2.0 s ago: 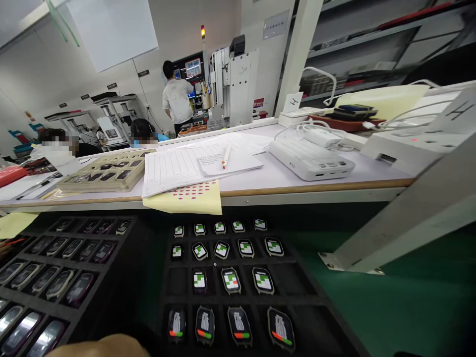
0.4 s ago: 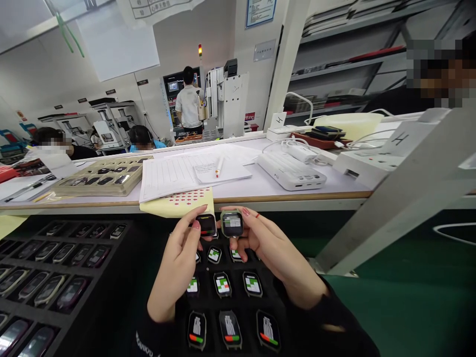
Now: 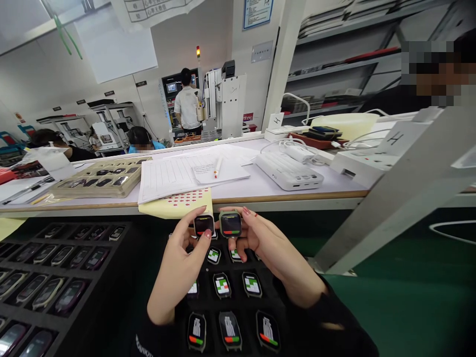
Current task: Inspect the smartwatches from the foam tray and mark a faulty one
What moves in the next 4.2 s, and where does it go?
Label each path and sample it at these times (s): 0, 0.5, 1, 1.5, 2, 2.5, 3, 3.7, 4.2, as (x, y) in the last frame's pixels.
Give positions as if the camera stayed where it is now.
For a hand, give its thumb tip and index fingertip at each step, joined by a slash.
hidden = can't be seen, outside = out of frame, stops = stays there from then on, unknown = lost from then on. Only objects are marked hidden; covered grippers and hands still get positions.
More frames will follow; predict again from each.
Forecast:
white-cased smartwatch: (204, 225) (203, 224) (200, 223) (199, 223) (196, 224) (193, 226) (175, 226) (152, 230) (133, 240)
green-cased smartwatch: (231, 223) (229, 224) (229, 221) (229, 222) (228, 222) (232, 222) (276, 274) (270, 285) (270, 285)
left hand: (208, 230)/(203, 209) (208, 229)/(202, 208) (210, 232)/(199, 206) (209, 231)/(197, 206) (208, 229)/(194, 205) (207, 230)/(192, 206) (191, 230)/(178, 204) (164, 227)/(157, 214) (143, 234)/(126, 211)
right hand: (239, 208)/(220, 210) (238, 208)/(218, 211) (229, 225)/(219, 208) (230, 225)/(218, 207) (229, 225)/(218, 207) (233, 232)/(224, 208) (265, 262)/(264, 262) (273, 264)/(268, 251) (189, 208)/(185, 200)

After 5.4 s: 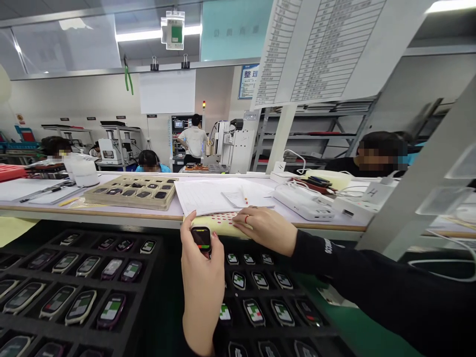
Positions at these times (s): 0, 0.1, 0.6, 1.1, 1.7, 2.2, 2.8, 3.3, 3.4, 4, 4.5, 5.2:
white-cased smartwatch: (202, 239) (203, 238) (207, 236) (207, 235) (209, 234) (213, 234) (229, 241) (251, 250) (257, 252) outside outside outside
white pen: (244, 195) (244, 195) (244, 195) (244, 195) (244, 195) (244, 195) (244, 195) (292, 221) (307, 229) outside outside outside
left hand: (211, 232)/(194, 213) (212, 232)/(195, 213) (218, 230)/(201, 210) (217, 229)/(205, 213) (220, 229)/(209, 215) (222, 237)/(207, 212) (237, 251)/(228, 218) (261, 261)/(252, 227) (268, 265)/(260, 231) outside outside outside
right hand: (233, 220)/(235, 223) (233, 221)/(235, 223) (232, 221)/(232, 221) (232, 220)/(235, 222) (234, 222)/(231, 221) (231, 222)/(233, 221) (235, 220)/(230, 223) (241, 193)/(242, 189) (241, 193)/(238, 190) outside outside outside

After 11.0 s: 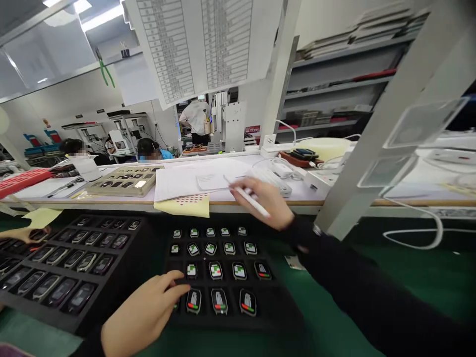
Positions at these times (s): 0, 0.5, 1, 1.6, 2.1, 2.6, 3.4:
white pen: (250, 199) (231, 191) (221, 179) stops
purple-cased smartwatch: (191, 270) (191, 270) (191, 270) (191, 271) (191, 266) (210, 238) (212, 226)
silver-cased smartwatch: (239, 270) (239, 270) (239, 270) (237, 273) (234, 260) (231, 239) (231, 221)
left hand: (164, 298)/(188, 289) (170, 300)/(178, 289) (193, 266)/(193, 262) (187, 264)/(193, 267) (190, 252)/(191, 255) (214, 240)/(211, 224) (209, 225)/(211, 214)
right hand: (233, 194)/(231, 191) (236, 196)/(220, 192) unknown

